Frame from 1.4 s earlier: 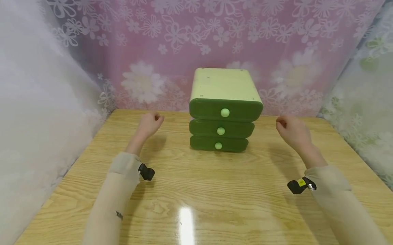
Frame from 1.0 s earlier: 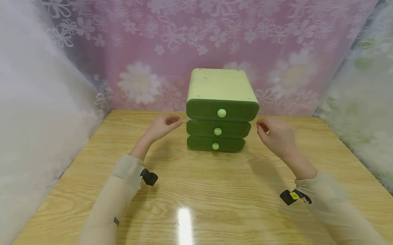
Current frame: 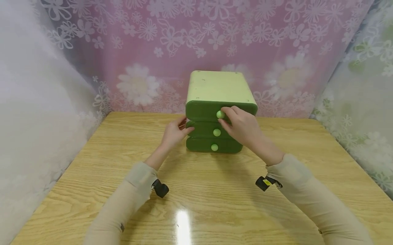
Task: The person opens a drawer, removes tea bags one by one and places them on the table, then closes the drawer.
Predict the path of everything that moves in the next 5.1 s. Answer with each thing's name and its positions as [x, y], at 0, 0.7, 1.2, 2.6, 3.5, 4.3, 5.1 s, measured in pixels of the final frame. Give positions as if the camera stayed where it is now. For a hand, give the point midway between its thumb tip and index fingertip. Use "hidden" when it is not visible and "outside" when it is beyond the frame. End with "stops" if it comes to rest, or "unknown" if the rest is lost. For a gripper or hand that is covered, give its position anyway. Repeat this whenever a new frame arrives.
green drawer with round knob: [220, 112] [221, 112] [222, 118] [224, 134] [223, 148] [224, 154] [224, 155]
right hand: [224, 116] [225, 116] [226, 121] [228, 141] [227, 156] [231, 162] [236, 119]

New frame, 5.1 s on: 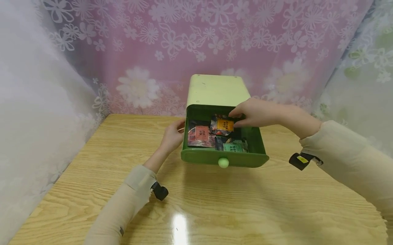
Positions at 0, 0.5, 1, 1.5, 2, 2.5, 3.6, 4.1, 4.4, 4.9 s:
tea bag with orange label: [225, 125] [224, 126] [226, 126] [229, 127] [247, 109] [296, 109] [262, 134] stops
right hand: [235, 122] [229, 128] [232, 127] [236, 124] [257, 111] [302, 113] [262, 140] [263, 140] [265, 139] [274, 128]

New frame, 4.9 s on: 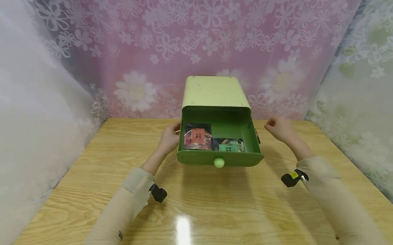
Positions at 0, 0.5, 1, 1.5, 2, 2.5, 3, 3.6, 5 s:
tea bag with green label: [228, 146] [228, 146] [228, 146] [226, 146] [225, 146] [226, 146] [228, 144] [236, 144] [274, 117]
right hand: [270, 126] [264, 121] [238, 134] [232, 146] [233, 146] [234, 146] [237, 144] [244, 141] [286, 118]

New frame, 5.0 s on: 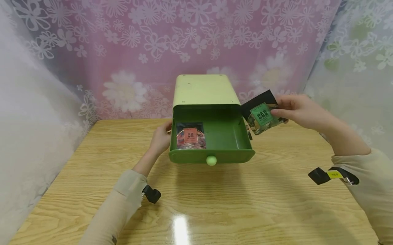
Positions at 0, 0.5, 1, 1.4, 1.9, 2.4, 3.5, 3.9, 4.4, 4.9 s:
tea bag with green label: [263, 113] [271, 122] [277, 137] [273, 141] [267, 141] [269, 141] [259, 132] [258, 131] stops
right hand: [275, 113] [284, 126] [278, 126] [270, 131] [265, 131] [273, 138] [264, 137] [263, 135] [271, 123] [268, 119]

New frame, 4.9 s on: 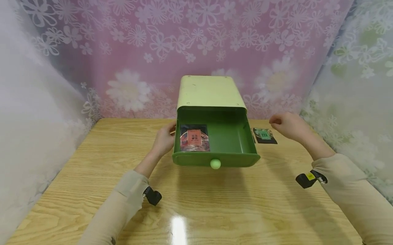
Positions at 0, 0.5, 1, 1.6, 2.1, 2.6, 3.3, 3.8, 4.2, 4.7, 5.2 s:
tea bag with red label: [194, 137] [194, 137] [194, 137] [194, 137] [194, 139] [196, 140] [205, 137] [212, 122] [236, 110] [281, 99] [308, 111]
right hand: [273, 123] [250, 122] [218, 122] [198, 128] [194, 137] [197, 138] [209, 128] [225, 114] [252, 105] [299, 102] [321, 115]

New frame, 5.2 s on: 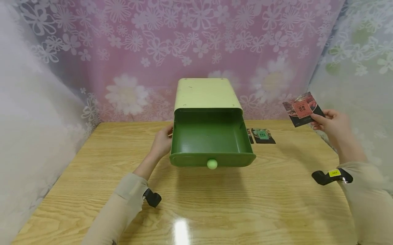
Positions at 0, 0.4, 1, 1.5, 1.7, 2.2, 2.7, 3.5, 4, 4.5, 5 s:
tea bag with red label: [303, 110] [299, 118] [289, 138] [286, 138] [284, 138] [281, 136] stops
right hand: [315, 114] [310, 124] [299, 141] [302, 145] [294, 143] [287, 141] [289, 133] [273, 128] [242, 163] [220, 173] [217, 166]

